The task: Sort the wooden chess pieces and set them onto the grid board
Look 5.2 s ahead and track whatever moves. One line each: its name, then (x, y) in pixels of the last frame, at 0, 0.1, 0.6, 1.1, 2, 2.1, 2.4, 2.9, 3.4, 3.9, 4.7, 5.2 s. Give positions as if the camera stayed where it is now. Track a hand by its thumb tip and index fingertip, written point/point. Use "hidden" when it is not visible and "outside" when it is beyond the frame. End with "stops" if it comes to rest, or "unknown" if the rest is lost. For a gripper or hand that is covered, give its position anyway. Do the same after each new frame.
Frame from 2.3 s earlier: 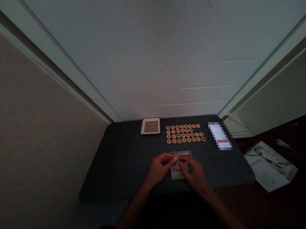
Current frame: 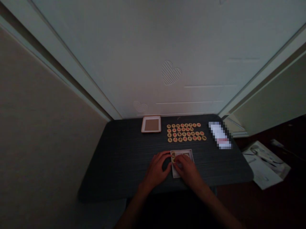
left hand: (169, 164)/(173, 157) (169, 164)/(173, 157) (169, 164)/(173, 156) (169, 164)/(174, 159) (167, 164)/(174, 158) (168, 163)/(173, 158) (168, 165)/(173, 157) (169, 165)/(173, 157) (169, 165)/(173, 157) (176, 140)/(179, 136) (186, 120)/(185, 120) (186, 121)/(187, 120)
right hand: (175, 164)/(174, 163) (175, 164)/(174, 162) (177, 164)/(175, 164) (177, 165)/(175, 164) (181, 168)/(177, 164) (181, 167)/(176, 163) (178, 163)/(173, 159) (178, 163)/(173, 159) (178, 163)/(172, 158) (204, 156)/(202, 152) (207, 155)/(204, 151) (207, 154)/(204, 151)

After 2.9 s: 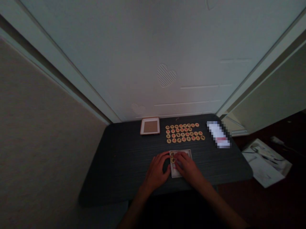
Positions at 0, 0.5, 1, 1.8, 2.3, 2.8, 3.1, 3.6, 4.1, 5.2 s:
round wooden chess piece: (185, 126) (185, 126) (185, 126) (183, 122) (183, 121) (182, 129) (175, 146) (176, 162) (176, 167) (178, 154)
left hand: (168, 166)/(172, 158) (168, 166)/(172, 157) (174, 141)/(177, 136) (185, 121)/(184, 120) (184, 122)/(185, 120) (184, 132)/(185, 127) (177, 149)/(177, 143) (176, 163)/(178, 160) (174, 169)/(175, 167) (171, 171)/(173, 167)
right hand: (177, 163)/(172, 159) (177, 164)/(172, 159) (203, 155)/(201, 151) (206, 154)/(203, 151) (206, 154)/(203, 151) (206, 154)/(203, 152) (206, 153)/(203, 150) (179, 165)/(177, 162) (176, 169)/(175, 167) (180, 157)/(177, 155)

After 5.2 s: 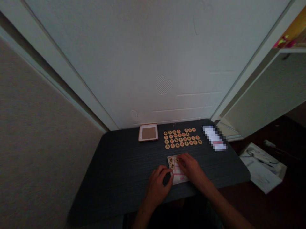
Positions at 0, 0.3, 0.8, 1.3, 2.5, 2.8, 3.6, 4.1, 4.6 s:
left hand: (171, 177)/(173, 172) (171, 177)/(173, 170) (170, 175)/(171, 166) (170, 174)/(172, 166) (170, 129)/(172, 128) (172, 129)/(173, 129) (180, 127)/(180, 128) (184, 125)/(183, 126) (175, 127)/(175, 127)
right hand: (180, 162)/(177, 160) (179, 162)/(176, 162) (179, 169)/(175, 166) (177, 173)/(171, 167) (204, 158)/(200, 158) (206, 157)/(201, 157) (206, 158)/(213, 168) (207, 158)/(215, 169) (207, 159)/(216, 170)

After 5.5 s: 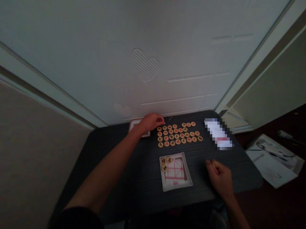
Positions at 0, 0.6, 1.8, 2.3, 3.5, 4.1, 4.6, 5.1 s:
round wooden chess piece: (171, 137) (171, 137) (171, 137) (172, 136) (172, 136) (171, 152) (168, 173) (169, 177)
left hand: (165, 124)/(163, 124) (168, 123)/(169, 124) (171, 135)/(173, 135) (171, 138)/(172, 138) (171, 138)/(171, 138) (170, 156)/(172, 152) (169, 181)/(170, 176) (168, 182)/(172, 178)

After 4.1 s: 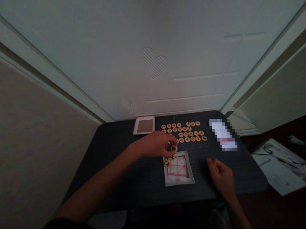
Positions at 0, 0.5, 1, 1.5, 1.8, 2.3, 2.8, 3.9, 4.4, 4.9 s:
round wooden chess piece: (174, 149) (170, 169) (171, 172) stops
left hand: (173, 153)/(176, 148) (171, 176)/(172, 172) (170, 177)/(174, 173) (165, 173)/(165, 169) (163, 173)/(164, 173) (163, 173)/(165, 175) (163, 173)/(165, 173) (163, 173)/(165, 174) (164, 173)/(168, 168) (165, 173)/(168, 169)
right hand: (209, 160)/(219, 174) (208, 160)/(217, 174) (207, 161)/(217, 174) (200, 165)/(205, 173) (175, 178)/(171, 177) (172, 177)/(170, 175) (173, 178)/(170, 176) (174, 177)/(170, 172) (177, 173)/(171, 168) (176, 175)/(171, 170)

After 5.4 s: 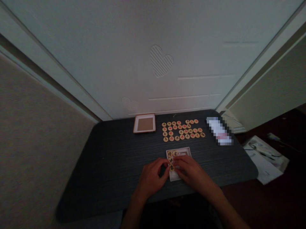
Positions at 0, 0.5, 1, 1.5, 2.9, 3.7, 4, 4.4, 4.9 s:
left hand: (168, 168)/(170, 166) (167, 167)/(168, 167) (168, 168)/(168, 167) (168, 168)/(168, 168) (167, 168)/(168, 169) (165, 162)/(166, 160) (162, 151)/(163, 149) (166, 143)/(168, 137) (168, 138)/(169, 131)
right hand: (178, 170)/(172, 166) (191, 149)/(187, 145) (185, 144)/(181, 141) (179, 168)/(176, 165) (188, 133)/(186, 132) (193, 153)/(190, 149) stops

